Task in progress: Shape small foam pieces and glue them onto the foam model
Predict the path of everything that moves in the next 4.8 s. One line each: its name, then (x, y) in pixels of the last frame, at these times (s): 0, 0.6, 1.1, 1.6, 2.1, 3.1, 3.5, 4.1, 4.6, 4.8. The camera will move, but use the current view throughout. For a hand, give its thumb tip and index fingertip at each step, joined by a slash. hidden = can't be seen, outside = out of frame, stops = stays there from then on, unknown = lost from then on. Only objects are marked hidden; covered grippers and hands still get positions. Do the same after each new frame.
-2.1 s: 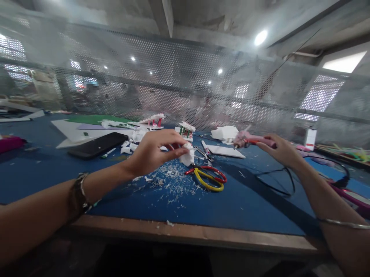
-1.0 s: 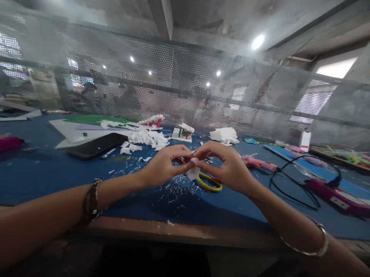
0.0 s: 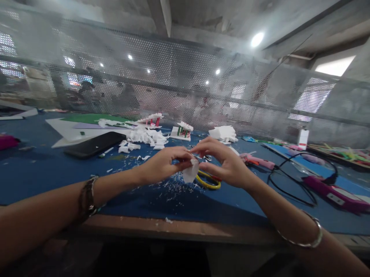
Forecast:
small white foam piece: (191, 170) (180, 179) (180, 179) (180, 179) (176, 181) (175, 168) (172, 171) (168, 169) stops
left hand: (192, 164)/(194, 167) (170, 126)/(157, 137) (165, 146)/(155, 151) (163, 158)/(158, 157) (164, 148)/(169, 146) (177, 164)/(177, 168) (177, 171)/(171, 182) (172, 175)/(168, 175) stops
right hand: (196, 169)/(191, 154) (221, 133)/(219, 139) (208, 147)/(214, 154) (196, 159)/(206, 164) (175, 184)/(174, 183) (183, 160)/(180, 150) (179, 168)/(172, 164) (190, 159)/(181, 161) (191, 154)/(196, 163) (190, 154)/(197, 166)

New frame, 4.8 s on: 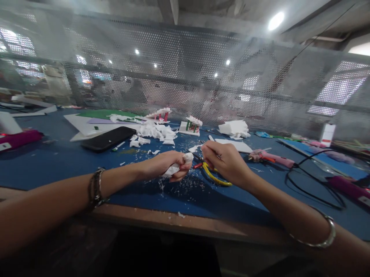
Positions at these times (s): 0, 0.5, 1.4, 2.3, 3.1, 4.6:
small white foam piece: (179, 164) (179, 165) (181, 171) (187, 164) (191, 169) (190, 160)
left hand: (183, 169)/(180, 169) (183, 170)/(180, 171) (181, 179)/(175, 177) (191, 171)/(190, 178) (191, 174)/(193, 176) (190, 165)/(192, 171)
right hand: (202, 149)/(209, 162) (202, 150)/(200, 163) (187, 177)/(183, 170) (190, 164)/(187, 161) (187, 178)/(191, 162) (215, 131)/(212, 134)

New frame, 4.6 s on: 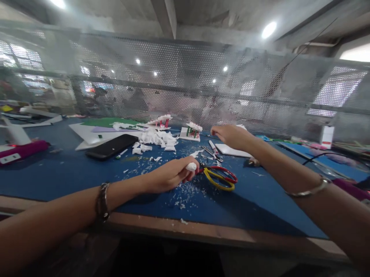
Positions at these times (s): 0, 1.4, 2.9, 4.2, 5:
small white foam piece: (191, 166) (177, 165) (194, 176) stops
white marker with pink cap: (213, 148) (224, 162) (257, 193) (263, 211) (267, 219)
left hand: (191, 171)/(193, 177) (188, 177)/(174, 174) (196, 180)/(192, 185) stops
right hand: (214, 137)/(212, 140) (238, 153)/(219, 159) (207, 184)/(209, 182) (209, 182)/(216, 191) (209, 183)/(215, 191)

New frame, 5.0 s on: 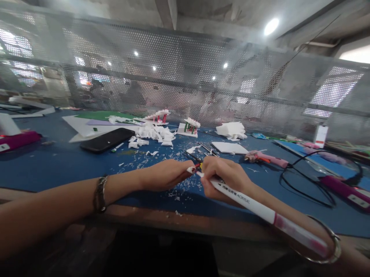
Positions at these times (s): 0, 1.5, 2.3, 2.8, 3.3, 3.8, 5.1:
small white foam piece: (191, 170) (190, 166) (189, 164) (189, 166) (190, 167) (188, 168) (180, 167)
white marker with pink cap: (259, 210) hidden (247, 210) (246, 209) (242, 205) (260, 199) (240, 190)
left hand: (192, 173)/(188, 180) (195, 168)/(179, 185) (193, 168)/(179, 183) (193, 169)/(179, 183) (192, 171)/(181, 184) (189, 170)/(191, 177) (183, 172)/(169, 172)

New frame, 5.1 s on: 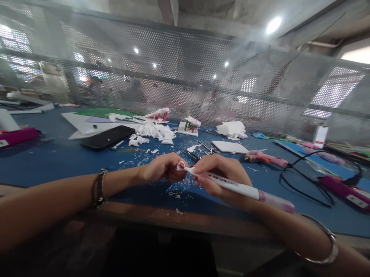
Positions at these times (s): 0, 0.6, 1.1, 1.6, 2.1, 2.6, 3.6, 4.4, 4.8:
small white foam piece: (181, 165) (182, 163) (184, 161) (186, 161) (186, 161) (186, 166) (188, 174) stops
white marker with pink cap: (242, 189) (243, 189) (241, 192) (244, 197) (245, 196) (251, 193) (254, 187) (253, 191) (256, 189)
left hand: (183, 170)/(170, 170) (184, 169)/(170, 169) (188, 167)/(173, 167) (190, 166)/(175, 168) (190, 165)/(175, 169) (188, 170)/(177, 173) (186, 173)/(181, 180) stops
right hand: (198, 179)/(196, 176) (199, 175)/(197, 175) (200, 176)/(199, 176) (202, 174)/(201, 177) (202, 173)/(201, 175) (205, 172)/(203, 174) (208, 178)/(204, 182) (208, 177)/(204, 182) (209, 174)/(205, 179)

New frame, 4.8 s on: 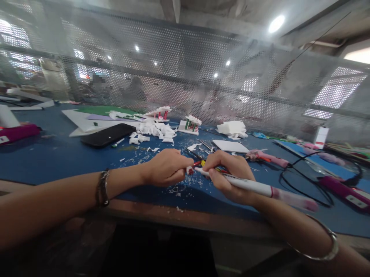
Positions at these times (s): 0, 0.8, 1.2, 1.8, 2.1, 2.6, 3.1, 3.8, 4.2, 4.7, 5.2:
small white foam piece: (190, 170) (190, 168) (190, 168) (192, 166) (195, 161) stops
white marker with pink cap: (257, 188) (256, 191) (250, 190) (255, 187) (258, 183) (258, 181) (260, 181) (261, 187) (259, 183) (259, 184) (256, 182)
left hand: (185, 169)/(182, 176) (188, 168)/(182, 175) (187, 167)/(181, 174) (191, 165)/(184, 172) (195, 162)/(191, 164) (194, 161)/(197, 159) (194, 159)/(196, 157) (193, 158)/(194, 157) (194, 159)/(193, 157) (192, 157)/(195, 157) (191, 158)/(197, 157)
right hand: (210, 173)/(206, 177) (209, 172)/(206, 175) (209, 170)/(205, 174) (210, 168)/(207, 172) (213, 165)/(212, 169) (216, 163)/(214, 167) (218, 161)/(216, 166) (217, 163)/(213, 168) stops

